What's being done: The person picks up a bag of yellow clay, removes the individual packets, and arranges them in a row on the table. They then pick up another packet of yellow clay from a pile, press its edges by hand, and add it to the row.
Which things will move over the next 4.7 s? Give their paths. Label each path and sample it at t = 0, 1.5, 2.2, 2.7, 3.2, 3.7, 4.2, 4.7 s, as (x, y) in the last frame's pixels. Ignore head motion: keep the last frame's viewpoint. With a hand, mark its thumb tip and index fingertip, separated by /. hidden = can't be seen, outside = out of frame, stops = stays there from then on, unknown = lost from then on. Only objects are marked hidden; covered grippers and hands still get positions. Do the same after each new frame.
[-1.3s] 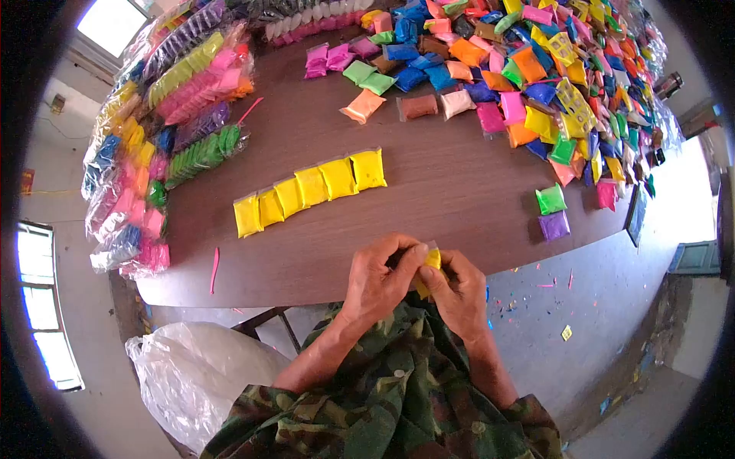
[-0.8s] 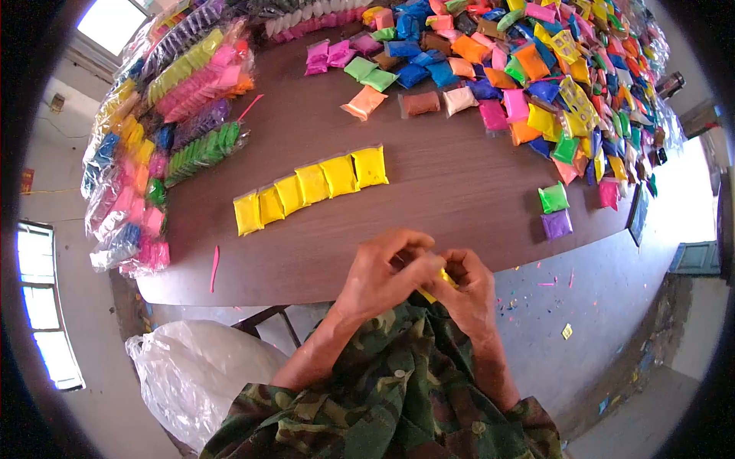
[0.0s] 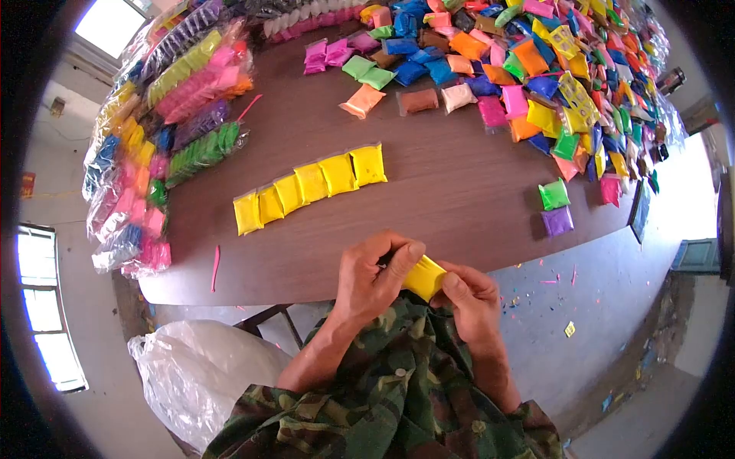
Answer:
yellow clay packet: (423, 278) (417, 247) (401, 258) (406, 256) (376, 255) (378, 252) (324, 232) (268, 203)
left hand: (418, 247)/(412, 251) (373, 249)/(385, 255) (375, 243)/(379, 255) (386, 265)/(388, 240) (372, 261)/(371, 249) (370, 258)/(372, 245) (318, 237)/(318, 228) (261, 203)/(247, 184)
right hand: (447, 275)/(433, 265) (446, 253)/(435, 245) (429, 263)/(423, 255) (422, 254)/(408, 249) (393, 280)/(397, 254) (392, 271)/(398, 256) (415, 264)/(406, 249) (423, 256)/(416, 242)

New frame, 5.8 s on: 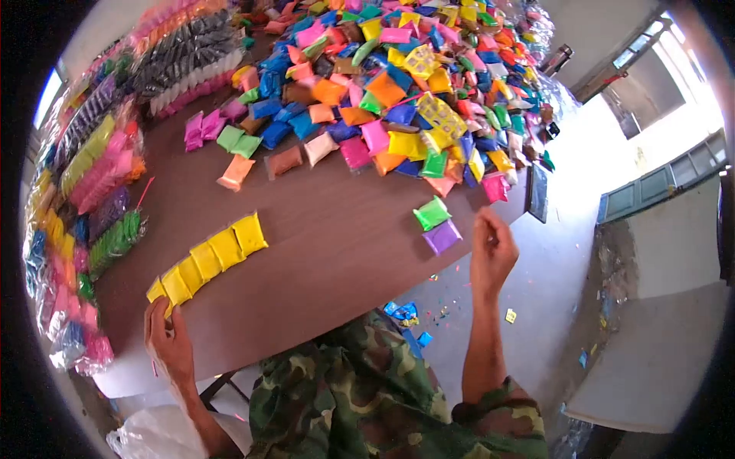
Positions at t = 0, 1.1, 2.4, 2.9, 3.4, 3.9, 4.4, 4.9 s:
yellow clay packet: (477, 165) (344, 295) (323, 317) (329, 324) (311, 330) (308, 330) (296, 324) (290, 326)
left hand: (172, 311)/(165, 299) (318, 314)/(312, 298) (301, 313)/(304, 308) (311, 318)/(309, 313) (300, 311)/(297, 308) (290, 311)/(287, 308) (275, 303)/(278, 307) (266, 304)/(269, 306)
right hand: (477, 223)/(479, 212) (356, 287)/(347, 275) (322, 312)/(316, 306) (315, 321)/(313, 301) (314, 332)/(305, 323) (327, 318)/(307, 320) (319, 322)/(296, 319) (297, 348)/(285, 351)

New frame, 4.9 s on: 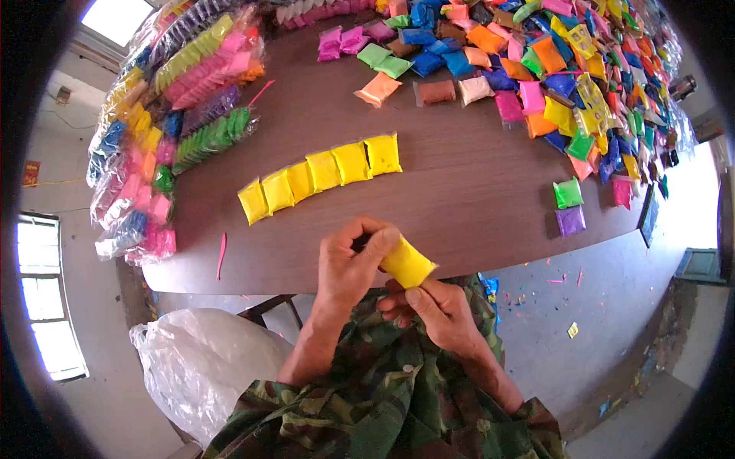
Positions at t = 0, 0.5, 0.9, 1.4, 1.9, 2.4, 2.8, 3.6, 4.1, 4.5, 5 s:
yellow clay packet: (407, 263) (407, 276) (407, 259) (408, 256) (403, 258) (398, 260) (297, 179) stops
left hand: (391, 232)/(391, 235) (403, 248)/(398, 249) (414, 262)/(409, 245) (416, 264)/(415, 256) (398, 246)/(407, 250) (376, 248)/(379, 251) (280, 169)/(281, 167) (269, 164)/(267, 155) (270, 191)/(269, 179) (298, 196)/(289, 178) (287, 197)/(278, 179)
right hand: (408, 290)/(389, 289) (413, 283)/(404, 281) (420, 279)/(407, 271) (419, 273)/(411, 265) (416, 275)/(403, 265) (408, 276)/(398, 275) (415, 273)/(402, 272) (419, 267)/(407, 267) (417, 267)/(406, 266) (419, 268)/(408, 267) (498, 241)/(487, 232)

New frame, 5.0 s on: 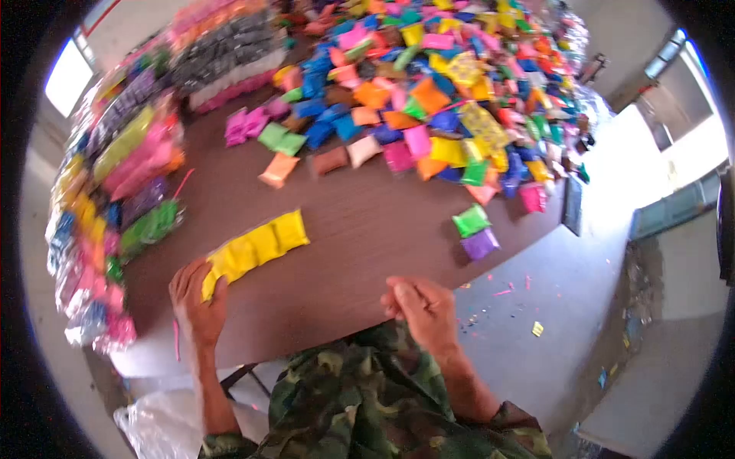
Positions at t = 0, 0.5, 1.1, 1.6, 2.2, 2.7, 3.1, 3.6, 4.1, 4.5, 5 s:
golden-yellow clay packet: (537, 171) (537, 171) (549, 161) (423, 223) (440, 217) (449, 206) stops
yellow clay packet: (444, 150) (444, 150) (444, 150) (444, 150) (444, 150) (442, 146) (419, 185) (337, 307) (339, 305) (340, 312) (340, 306)
left hand: (218, 281)/(207, 267) (293, 317)/(288, 308) (332, 316)/(325, 307) (329, 315)/(323, 307) (327, 317)/(322, 308) (329, 315)/(322, 306) (330, 317)/(321, 307) (337, 308)/(334, 302) (324, 291)/(323, 297) (334, 296)/(329, 302) (318, 290)/(325, 296)
right hand: (401, 286)/(392, 280) (562, 192)/(564, 183) (552, 165)/(557, 157) (428, 224)/(430, 209) (448, 216)/(444, 201) (442, 169)/(449, 142) (436, 197)/(431, 175) (347, 318)/(343, 308) (345, 307)/(341, 300) (344, 311)/(338, 299) (357, 290)/(346, 294)

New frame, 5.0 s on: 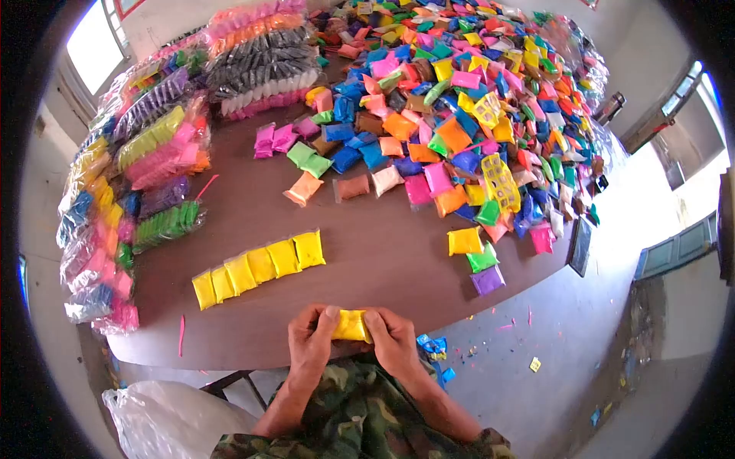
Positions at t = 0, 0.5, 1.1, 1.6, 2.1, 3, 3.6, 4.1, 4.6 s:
yellow clay packet: (350, 326) (345, 328) (359, 324) (347, 333) (347, 338) (334, 354) (334, 350) (327, 341) (344, 333)
left hand: (332, 309)/(337, 315) (336, 333)/(331, 328) (312, 322)/(321, 325) (319, 322)/(329, 330) (342, 331)/(340, 326) (332, 333)/(336, 335) (324, 319)/(323, 341) (311, 316)/(312, 333) (309, 316)/(306, 313)
right hand: (368, 313)/(356, 316) (364, 312)/(365, 319) (379, 306)/(374, 309) (363, 316)/(362, 318) (363, 317)/(361, 320) (343, 340)/(345, 338) (350, 336)/(349, 347) (348, 329)/(344, 326) (349, 330)/(348, 321)

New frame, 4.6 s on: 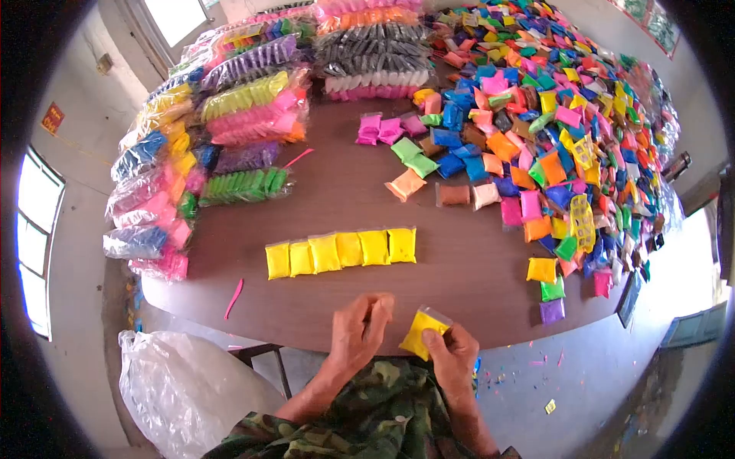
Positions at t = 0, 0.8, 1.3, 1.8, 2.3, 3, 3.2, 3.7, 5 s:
yellow clay packet: (425, 333) (423, 332) (422, 330) (417, 339) (430, 334) (428, 328) (420, 334) (400, 315) (355, 244)
left hand: (397, 310)/(391, 306) (412, 336)/(410, 327) (398, 325)/(402, 325) (399, 328)/(400, 325) (382, 318)/(383, 316) (416, 331)/(414, 326) (410, 327)/(409, 326) (385, 312)/(380, 300) (351, 252)/(342, 246)
right hand: (427, 331)/(426, 322) (430, 334)/(432, 321) (429, 334)/(431, 324) (426, 337)/(423, 328) (446, 325)/(445, 318) (425, 329)/(425, 322) (422, 334)/(421, 325) (421, 325)/(423, 307) (448, 315)/(447, 301)

